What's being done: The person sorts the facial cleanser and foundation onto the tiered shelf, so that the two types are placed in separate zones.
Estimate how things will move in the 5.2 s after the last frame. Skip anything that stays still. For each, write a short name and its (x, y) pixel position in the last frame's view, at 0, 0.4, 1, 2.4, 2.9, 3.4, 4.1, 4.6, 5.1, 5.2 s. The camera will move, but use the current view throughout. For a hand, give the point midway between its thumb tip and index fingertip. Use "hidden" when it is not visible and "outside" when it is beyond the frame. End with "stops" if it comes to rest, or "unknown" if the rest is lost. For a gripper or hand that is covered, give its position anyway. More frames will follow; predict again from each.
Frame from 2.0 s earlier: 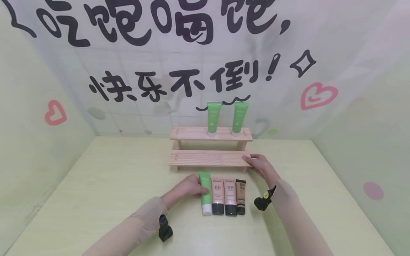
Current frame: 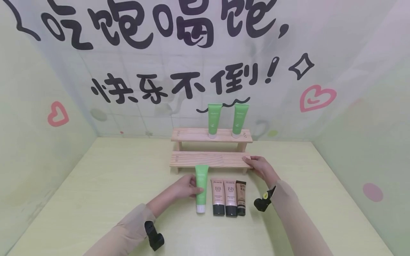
green facial cleanser tube: (201, 188) (199, 182) (199, 174) (194, 154) (191, 148) (190, 142) (187, 129) (186, 122) stops
left hand: (202, 188) (200, 182) (199, 174) (194, 154) (191, 147) (190, 141) (186, 128) (185, 121) (185, 118) (184, 118)

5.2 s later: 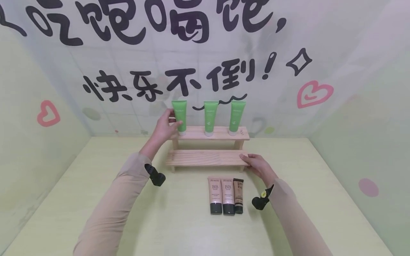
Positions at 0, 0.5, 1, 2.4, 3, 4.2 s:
left hand: (180, 116) (180, 116) (177, 121) (194, 150) (204, 166) (212, 189)

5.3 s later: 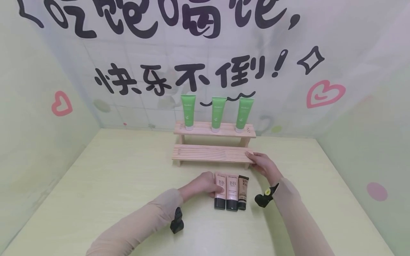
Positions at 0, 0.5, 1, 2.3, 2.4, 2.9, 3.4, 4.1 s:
pink BB cream tube: (220, 191) (218, 190) (220, 189) (226, 171) (226, 170) (227, 166) (231, 159) (237, 149)
left hand: (222, 193) (220, 192) (220, 188) (225, 170) (226, 170) (228, 165) (232, 159) (238, 148)

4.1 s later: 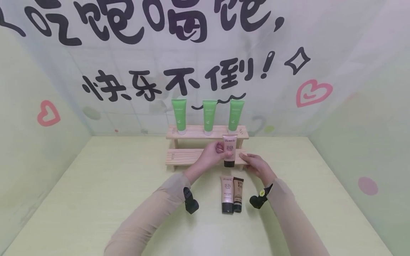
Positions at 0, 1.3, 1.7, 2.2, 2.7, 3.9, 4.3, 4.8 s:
left hand: (230, 150) (235, 145) (236, 147) (235, 146) (229, 149) (224, 162) (224, 168) (224, 176)

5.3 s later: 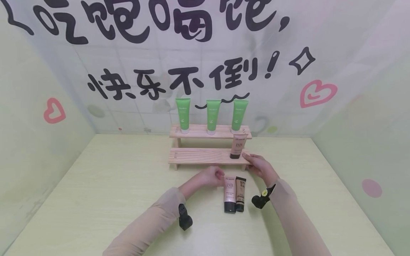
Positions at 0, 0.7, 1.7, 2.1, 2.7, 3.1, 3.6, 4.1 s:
pink BB cream tube: (229, 194) (229, 194) (230, 194) (230, 193) (230, 191) (231, 191) (229, 188) (223, 178)

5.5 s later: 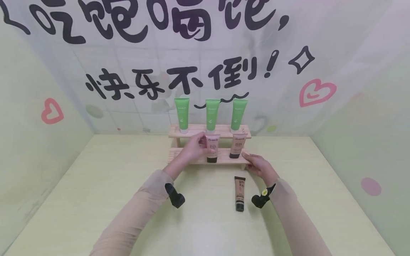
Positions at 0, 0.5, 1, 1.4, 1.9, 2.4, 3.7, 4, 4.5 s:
left hand: (214, 146) (213, 143) (214, 144) (212, 145) (208, 150) (212, 165) (239, 189) (242, 190) (245, 194)

